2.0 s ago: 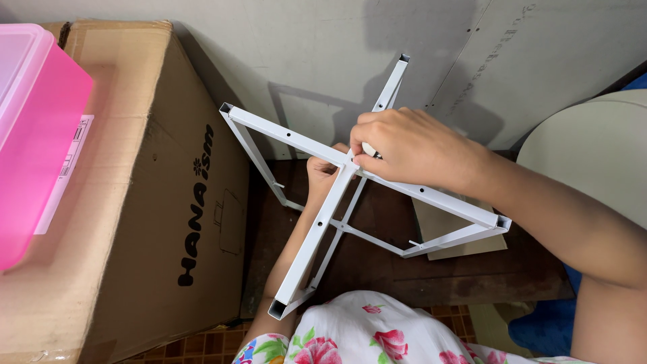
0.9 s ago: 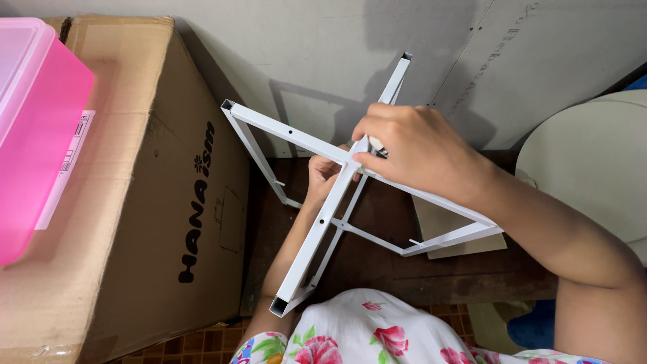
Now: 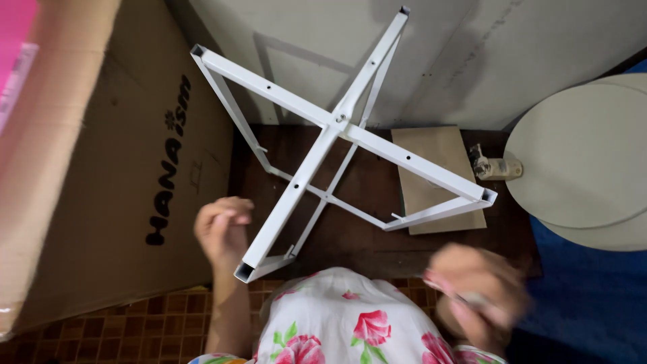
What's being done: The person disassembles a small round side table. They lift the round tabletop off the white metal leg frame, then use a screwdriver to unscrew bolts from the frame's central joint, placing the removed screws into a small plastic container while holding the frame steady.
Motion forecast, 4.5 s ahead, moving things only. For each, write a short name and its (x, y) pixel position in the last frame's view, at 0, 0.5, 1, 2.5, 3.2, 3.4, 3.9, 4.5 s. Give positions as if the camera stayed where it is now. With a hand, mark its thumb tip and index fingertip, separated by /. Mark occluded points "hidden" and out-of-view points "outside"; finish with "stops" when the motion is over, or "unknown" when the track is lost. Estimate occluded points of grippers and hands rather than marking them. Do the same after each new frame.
red and white handled screwdriver: (467, 300) (363, 263) (376, 260) (384, 255) stops
small clear plastic container with hinged lid: hidden hidden (470, 199) (470, 199) (455, 238) (477, 251) (487, 253) (483, 251)
left hand: (226, 215)/(233, 218) outside (369, 271)/(370, 270) (385, 263)/(388, 262) (458, 283)/(466, 252) (463, 276)/(469, 240) (459, 255)/(457, 233) (446, 242)/(446, 230)
right hand: (447, 298)/(447, 282) (367, 281)/(363, 281) (384, 295)/(387, 292) (452, 237)/(454, 235) (442, 257)/(445, 248) (455, 270)/(459, 266) (468, 272)/(473, 269) (471, 250)/(474, 241)

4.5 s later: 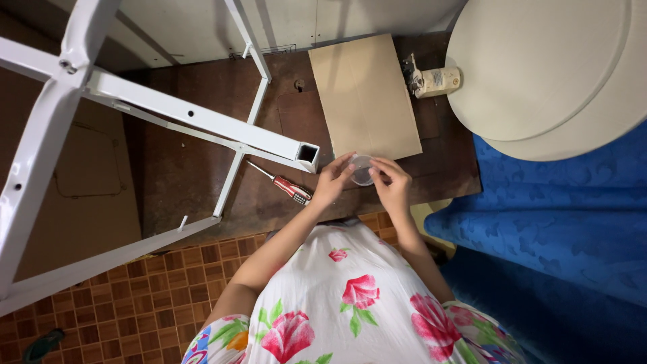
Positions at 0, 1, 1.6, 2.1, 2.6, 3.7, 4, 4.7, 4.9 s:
white metal table leg frame: (69, 75) (69, 75) (69, 75) (111, 96) (130, 108) (164, 103) (164, 112) (114, 105) (122, 101)
small clear plastic container with hinged lid: (362, 170) (379, 129) (379, 113) stops
silver bolt: (68, 67) (68, 67) (68, 67) (68, 67) hidden (65, 65) (262, 47) hidden hidden
left hand: (352, 167)/(354, 154) (243, 203)/(256, 204) (156, 151)/(88, 140) (99, 93)/(75, 80) (95, 101)/(73, 90) (91, 98)/(72, 97) (94, 101)/(71, 97) (52, 130)/(62, 87) (68, 131)/(35, 81)
right hand: (371, 169)/(372, 160) (372, 151)/(372, 144) (348, 137)/(349, 136) (84, 111)/(56, 92) (49, 121)/(73, 98) (19, 59)/(41, 49) (257, 47)/(260, 45) (358, 121)/(363, 115) (358, 119)/(363, 109)

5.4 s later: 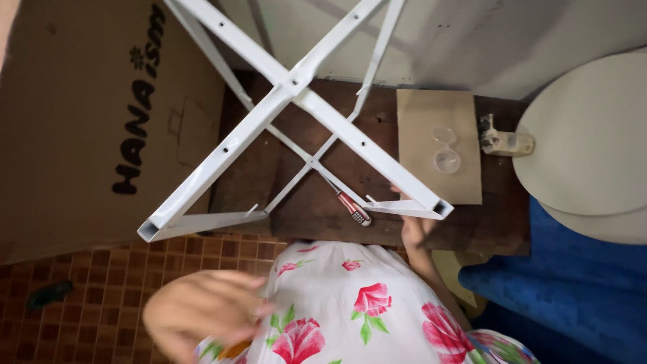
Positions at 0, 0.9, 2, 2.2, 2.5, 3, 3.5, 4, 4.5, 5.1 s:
white metal table leg frame: (291, 86) (334, 100) (359, 109) (357, 114) (354, 110) (360, 108) (359, 110) (348, 107) (339, 112) (330, 115)
red and white handled screwdriver: (351, 206) (341, 199) (333, 142) (336, 146) (333, 146) (331, 140) (324, 139) (327, 131) hidden hidden
left hand: outside/(243, 319) (290, 168)/(295, 169) (309, 164)/(312, 163) (309, 165)/(312, 164) (310, 164)/(313, 164) (313, 164)/(314, 164) (313, 163)/(315, 163) (312, 164)/(315, 165) (313, 172)/(314, 175) (317, 161)/(321, 152)
right hand: (401, 212)/(404, 190) (344, 218)/(347, 198) (327, 150)/(335, 134) (332, 155)/(340, 138) (332, 157)/(340, 140) (326, 149)/(334, 131) (314, 137)/(315, 126) (316, 128)/(321, 138) (317, 143)/(311, 140) (305, 140)/(299, 134)

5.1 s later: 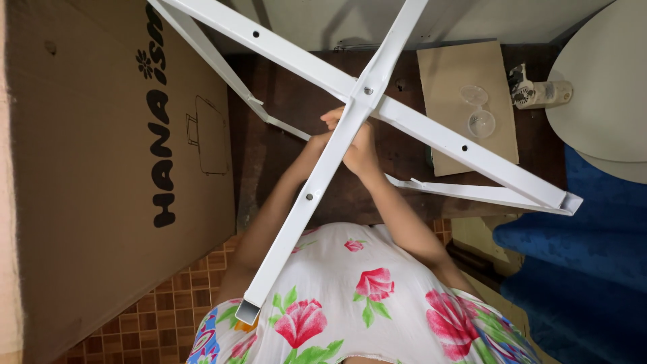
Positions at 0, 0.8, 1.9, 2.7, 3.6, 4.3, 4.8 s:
white metal table leg frame: (366, 96) (366, 94) (374, 52) (405, 50) (383, 65) (353, 52) (352, 35)
red and white handled screwdriver: hidden (358, 141) (354, 138) (348, 145) (354, 147) (335, 136) (331, 121)
left hand: (342, 152)/(348, 139) (340, 153)/(341, 148) (262, 201)/(269, 200) (352, 143)/(345, 129) (348, 152)/(350, 138) (340, 143)/(341, 131) (339, 132)/(328, 120)
right hand: (334, 134)/(327, 126) (341, 127)/(341, 129) (333, 130)/(338, 133) (353, 118)/(348, 111) (343, 140)/(347, 134) (333, 140)/(335, 136) (321, 129)/(343, 123)

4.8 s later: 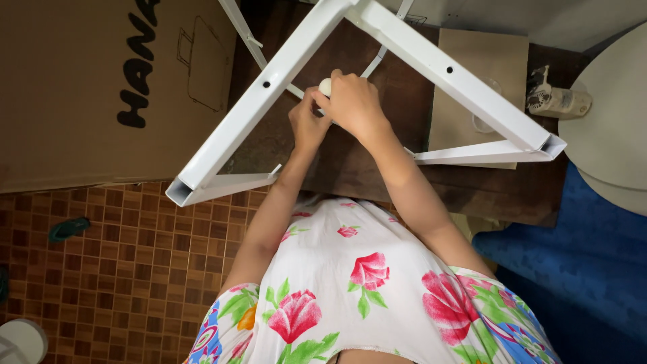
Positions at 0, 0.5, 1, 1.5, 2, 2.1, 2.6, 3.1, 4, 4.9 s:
white metal table leg frame: (344, 5) (339, 15) (345, 14) (364, 8) (362, 7) (361, 7) (353, 7) (356, 6) (363, 4) (378, 10)
red and white handled screwdriver: (326, 89) (334, 96) (349, 93) (354, 90) (356, 92) (354, 93) (349, 96) (347, 95) (356, 98) (355, 96)
left hand: (335, 105)/(324, 94) (340, 109)/(336, 97) (327, 142)/(322, 104) (314, 139)/(324, 103) (315, 139)/(324, 104) (315, 139)/(324, 104) (315, 140)/(324, 103) (315, 140)/(323, 102) (315, 139)/(323, 102) (335, 126)/(336, 106)
right hand: (316, 96)/(338, 92) (321, 109)/(329, 86) (342, 93)/(346, 75) (354, 86)/(352, 70) (351, 92)/(355, 76) (351, 94)/(352, 77) (344, 99)/(345, 80) (343, 96)/(345, 80) (348, 99)/(355, 78) (351, 97)/(360, 74)

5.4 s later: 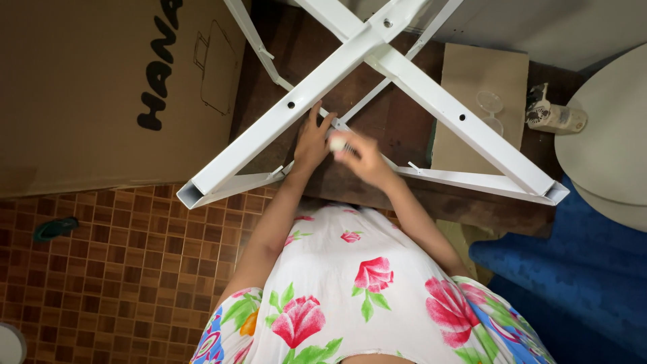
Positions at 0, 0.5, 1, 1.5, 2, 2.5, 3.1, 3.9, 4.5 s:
white metal table leg frame: (382, 29) (373, 28) (379, 23) (384, 24) (377, 36) (365, 35) (385, 23) (347, 1) outside
red and white handled screwdriver: (339, 145) (399, 186) (413, 167) (410, 169) (410, 169) (410, 169) (410, 169) (410, 169) (422, 187)
left hand: (334, 134)/(334, 114) (335, 135)/(335, 117) (335, 131)/(316, 111) (336, 134)/(336, 126) (333, 132)/(338, 131) (332, 132)/(336, 131) (333, 114)/(335, 129) (327, 111)/(330, 125) (326, 108)/(329, 125)
right hand: (340, 152)/(337, 136) (391, 213)/(380, 212) (410, 205)/(401, 203) (354, 166)/(352, 142) (351, 162)/(351, 133) (359, 172)/(351, 164) (413, 167)/(407, 162) (414, 164)/(411, 149) (410, 184)/(416, 174)

